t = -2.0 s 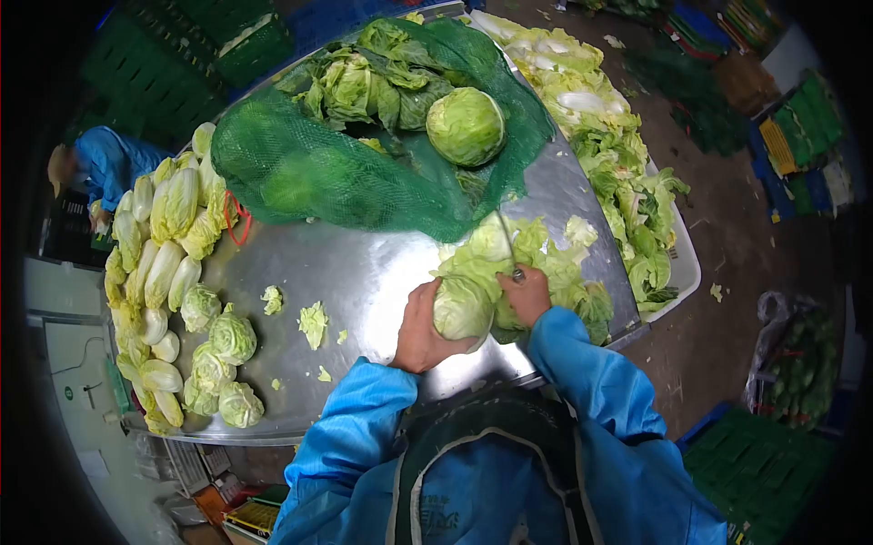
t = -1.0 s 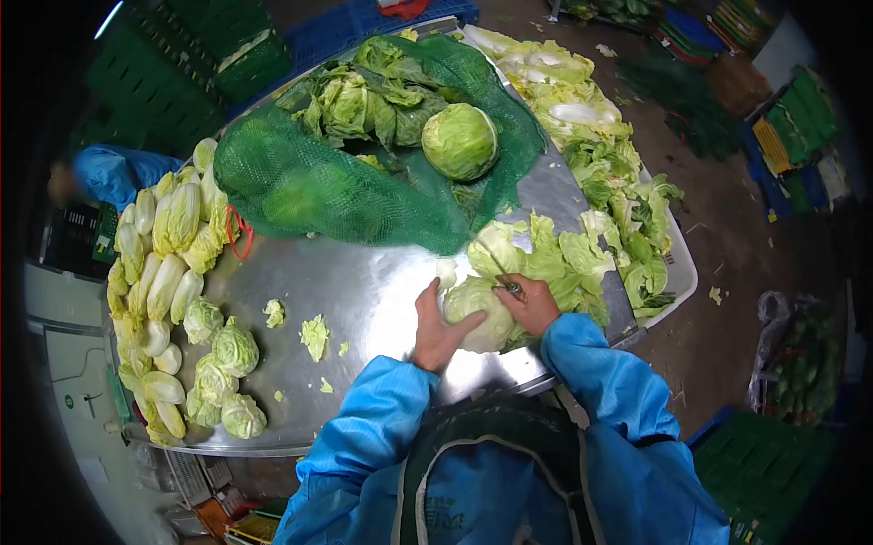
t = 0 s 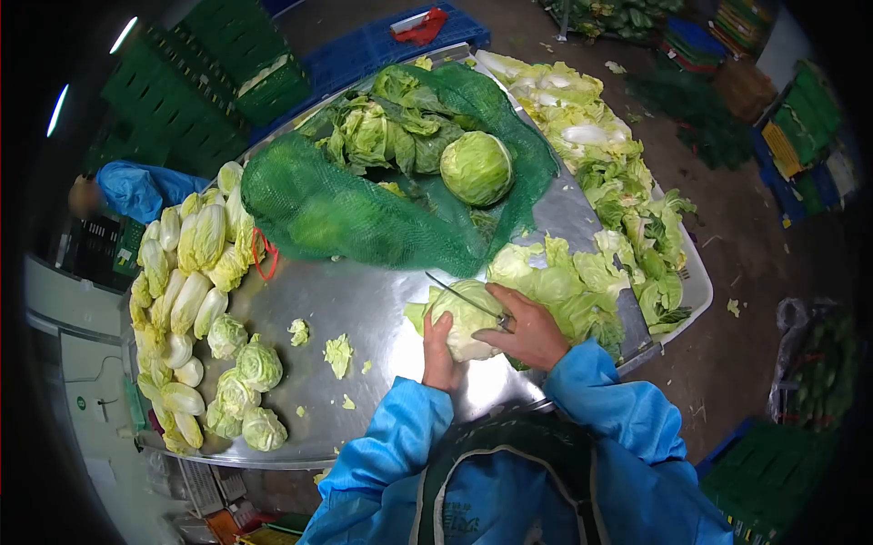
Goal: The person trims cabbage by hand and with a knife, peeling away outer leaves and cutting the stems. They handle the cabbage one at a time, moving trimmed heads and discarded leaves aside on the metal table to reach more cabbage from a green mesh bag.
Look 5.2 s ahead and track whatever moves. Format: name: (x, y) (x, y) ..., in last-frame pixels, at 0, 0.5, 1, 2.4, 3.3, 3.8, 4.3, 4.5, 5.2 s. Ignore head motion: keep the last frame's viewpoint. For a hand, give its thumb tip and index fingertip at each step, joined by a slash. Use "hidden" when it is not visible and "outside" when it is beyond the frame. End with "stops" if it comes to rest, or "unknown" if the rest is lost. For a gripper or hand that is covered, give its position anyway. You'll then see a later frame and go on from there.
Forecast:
pale green round cabbage: (465, 320) (456, 311) (445, 309) (422, 350) (433, 346) (394, 379) (269, 416) (200, 410) (188, 367)
curved knife with wooden handle: (477, 307) (483, 301) (580, 253) (457, 299) (459, 344) (510, 294) (512, 325) (492, 326) (570, 269)
pile of loose cabbage leaves: (559, 289) (559, 289) (559, 289) (559, 289) (559, 289) (559, 289) (559, 289) (559, 289) (594, 265)
left hand: (445, 315)/(449, 299) (466, 323)/(423, 289) (457, 332)/(404, 289) (376, 349)/(428, 326) (395, 338)/(434, 321) (384, 351)/(428, 331) (262, 418)/(254, 413) (202, 402)/(186, 415) (209, 360)/(197, 356)
right hand: (483, 333)/(493, 286) (484, 325)/(490, 285) (538, 292)/(536, 283) (449, 360)/(444, 306) (471, 362)/(467, 309) (498, 326)/(485, 319) (510, 351)/(511, 352) (494, 356)/(497, 355) (578, 304)/(582, 303)

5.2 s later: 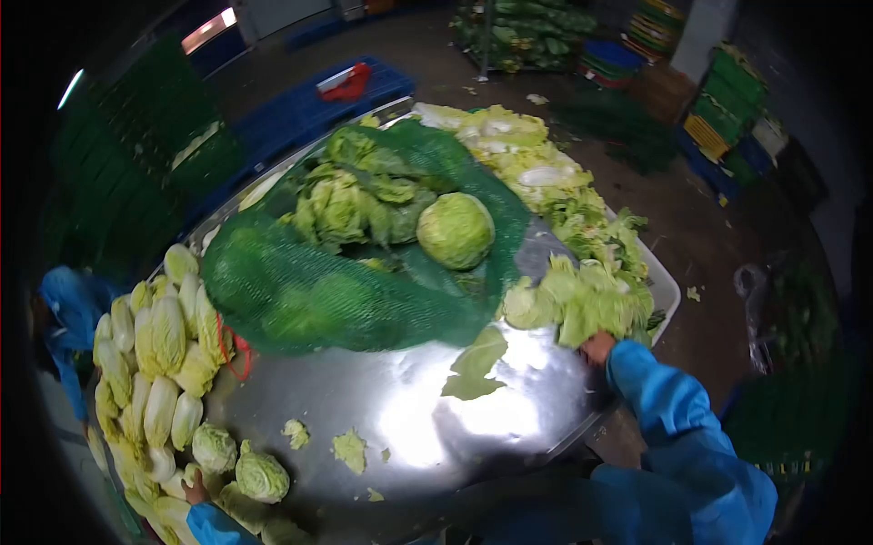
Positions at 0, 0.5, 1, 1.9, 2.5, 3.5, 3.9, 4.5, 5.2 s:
pale green round cabbage: (179, 484) (201, 497) stops
round cabbage with green outer leaves: (456, 230) (456, 230) (486, 245) (529, 364) (528, 349) (474, 396) (496, 389) (498, 382) (494, 374)
curved knife with wooden handle: (569, 311) (599, 266) (502, 195) (534, 282) (554, 346) (574, 318) (520, 362) (515, 335) (509, 308)
pile of loose cabbage leaves: (580, 300) (610, 258) stops
left hand: (198, 472)/(183, 468) (416, 228)/(389, 224) (504, 252)/(455, 235) (558, 389)/(506, 354) (549, 357)/(505, 322) (478, 403)/(433, 390) (513, 396)/(450, 384) (511, 386)/(461, 375) (502, 374)/(457, 365)
right hand: (574, 339)/(575, 338) (588, 286)/(588, 289) (501, 211)/(497, 203) (588, 375)/(594, 362) (577, 365)/(577, 359) (578, 342)/(575, 335) (522, 381)/(513, 345) (529, 344)/(522, 329) (519, 322)/(517, 316)

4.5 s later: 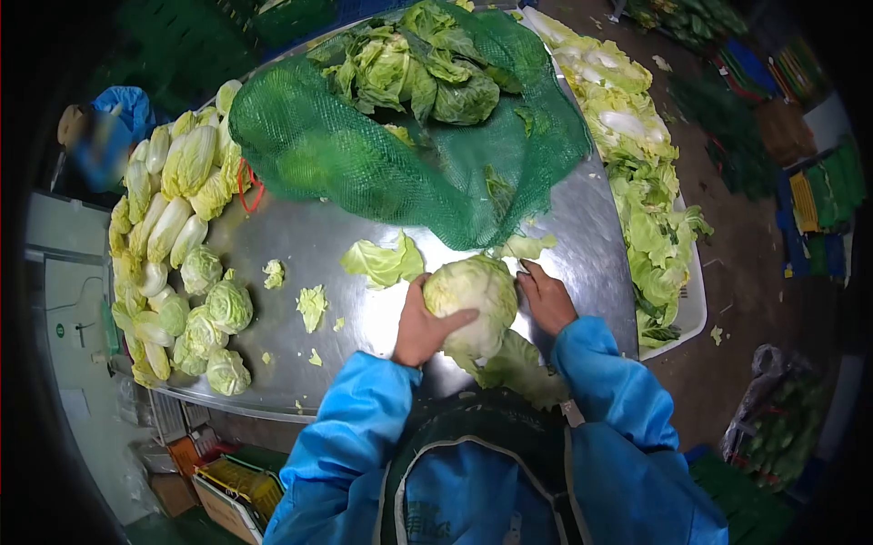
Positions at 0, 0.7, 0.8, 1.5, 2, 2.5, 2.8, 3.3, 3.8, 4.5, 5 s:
round cabbage with green outer leaves: (471, 302) (471, 293) (461, 297) (474, 305) (479, 299) (478, 304) (479, 301) (485, 286) (453, 295) (456, 297) (463, 278)
curved knife with wooden handle: (509, 263) (520, 233) (523, 243) (512, 243) (503, 243) (535, 293) (523, 287) (499, 278) (530, 267) (503, 263) (482, 259)
left hand: (474, 312)/(435, 277) (472, 296)/(438, 265) (461, 302)/(423, 267) (484, 321)/(428, 274) (482, 313)/(451, 274) (485, 329)/(442, 265) (486, 329)/(442, 264) (499, 319)/(460, 255) (446, 321)/(394, 267) (481, 330)/(424, 275) (487, 309)/(437, 253)
right hand: (519, 280)/(522, 261) (522, 252)/(525, 246) (525, 260)/(527, 254) (504, 293)/(505, 251) (506, 258)/(509, 237) (524, 303)/(537, 292) (535, 309)/(564, 278) (507, 300)/(525, 267) (534, 291)/(534, 294) (494, 300)/(504, 264) (492, 270)/(510, 254)

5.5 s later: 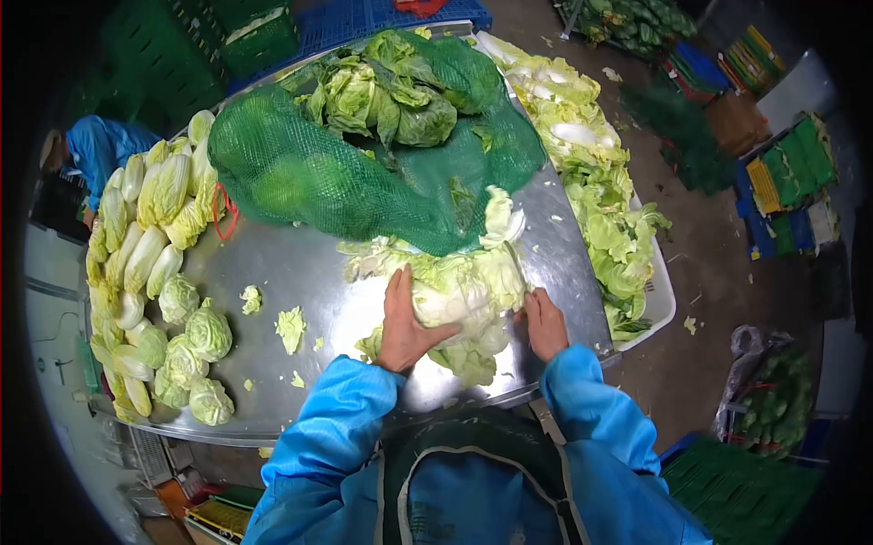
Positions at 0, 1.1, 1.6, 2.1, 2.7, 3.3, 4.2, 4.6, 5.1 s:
round cabbage with green outer leaves: (447, 297) (475, 280) (473, 289) (440, 309) (416, 315) (413, 316) (390, 334) (411, 322) (424, 323)
curved knife with wooden handle: (520, 270) (490, 237) (492, 244) (477, 278) (458, 319) (412, 273) (489, 273) (441, 302) (458, 305)
left hand: (458, 332)/(421, 269) (483, 296)/(440, 244) (487, 315)/(458, 248) (450, 341)/(422, 288) (414, 309)/(382, 290) (429, 337)/(378, 292) (354, 339)/(362, 316) (362, 325)/(412, 315) (412, 320)/(384, 303)
right hand: (526, 296)/(525, 300) (493, 246)/(500, 232) (493, 260)/(507, 242) (511, 258)/(526, 241) (437, 328)/(444, 304) (404, 295)/(413, 271) (479, 279)/(483, 273) (436, 347)/(437, 278) (443, 324)/(456, 287)

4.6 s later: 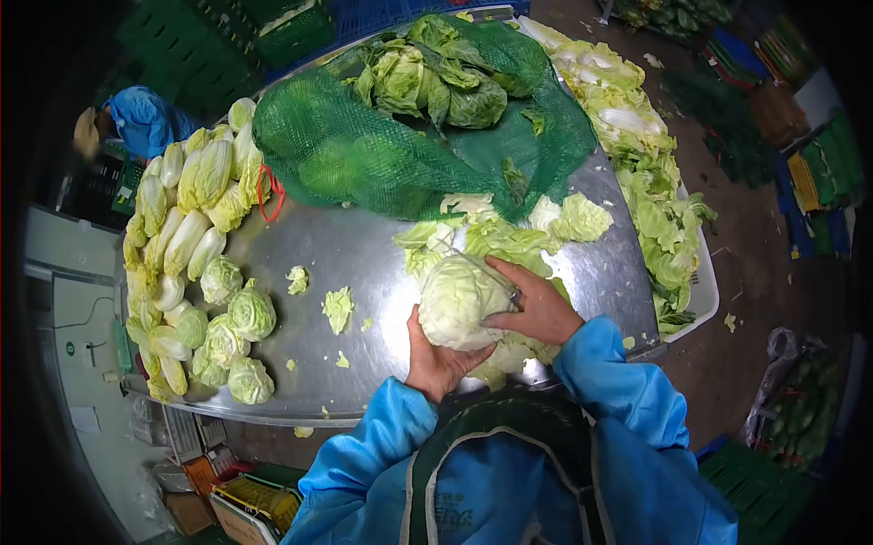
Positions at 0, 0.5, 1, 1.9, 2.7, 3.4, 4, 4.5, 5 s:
round cabbage with green outer leaves: (465, 302) (478, 304) (476, 305) (455, 310) (482, 305) (484, 297) (492, 290) stops
curved knife with wooden handle: (498, 282) (512, 286) (515, 236) (482, 285) (528, 285) (502, 279) hidden hidden hidden
left hand: (415, 304)/(465, 296) (466, 301)/(436, 283) (479, 304)/(453, 279) (415, 297)/(439, 298) (452, 300)/(480, 300) (498, 323)/(461, 272) (502, 303)/(468, 258) (493, 318)/(463, 265) (502, 309)/(464, 267)
right hand: (491, 329)/(494, 258) (497, 305)/(510, 268) (506, 256)/(508, 253) (482, 316)/(496, 281) (524, 303)/(530, 283) (505, 304)/(509, 289) (518, 280)/(523, 283) (536, 265)/(535, 262) (531, 263)/(540, 237)

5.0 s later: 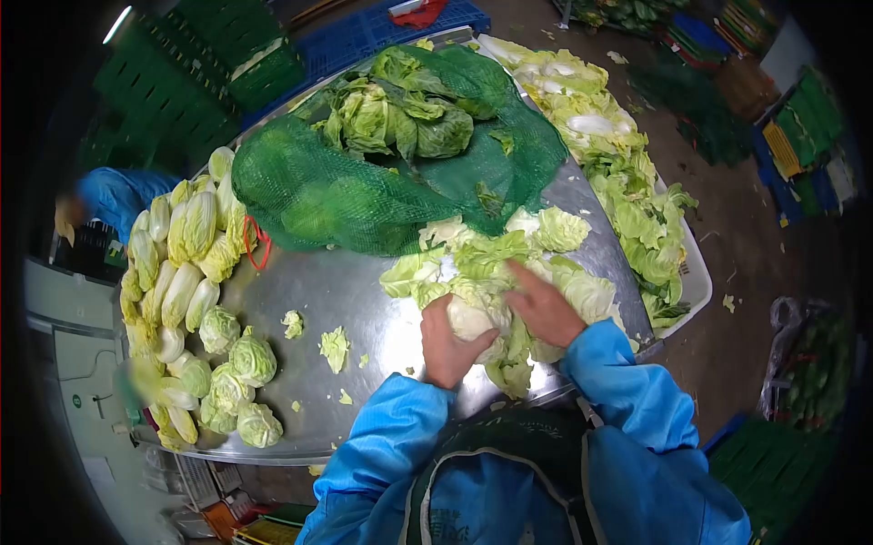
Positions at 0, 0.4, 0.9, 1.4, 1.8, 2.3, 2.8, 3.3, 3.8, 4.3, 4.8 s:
round cabbage with green outer leaves: (476, 316) (482, 324) (476, 329) (475, 348) (471, 350) (439, 357) (461, 354) (452, 324) (480, 314) (482, 331) (472, 331)
curved knife with wooden handle: hidden hidden (457, 296) (468, 302) (463, 300) (506, 293) (537, 248) (501, 261) (515, 255) (538, 262) (488, 326)
left hand: (490, 332)/(448, 296) (492, 347)/(452, 304) (490, 354)/(445, 309) (490, 375)/(446, 320) (480, 371)/(446, 329) (449, 371)/(415, 335) (467, 375)/(437, 322) (399, 317)/(439, 295) (431, 330)/(490, 325) (442, 326)/(476, 319) (444, 322)/(471, 320)
right hand: (511, 286)/(518, 258) (489, 274)/(492, 273) (458, 323)/(474, 301) (458, 316)/(468, 296) (457, 317)/(465, 308) (490, 306)/(500, 279) (519, 269)/(520, 277) (495, 301)/(500, 255) (514, 292)/(503, 281) (525, 287)/(525, 284) (504, 343)/(507, 304)

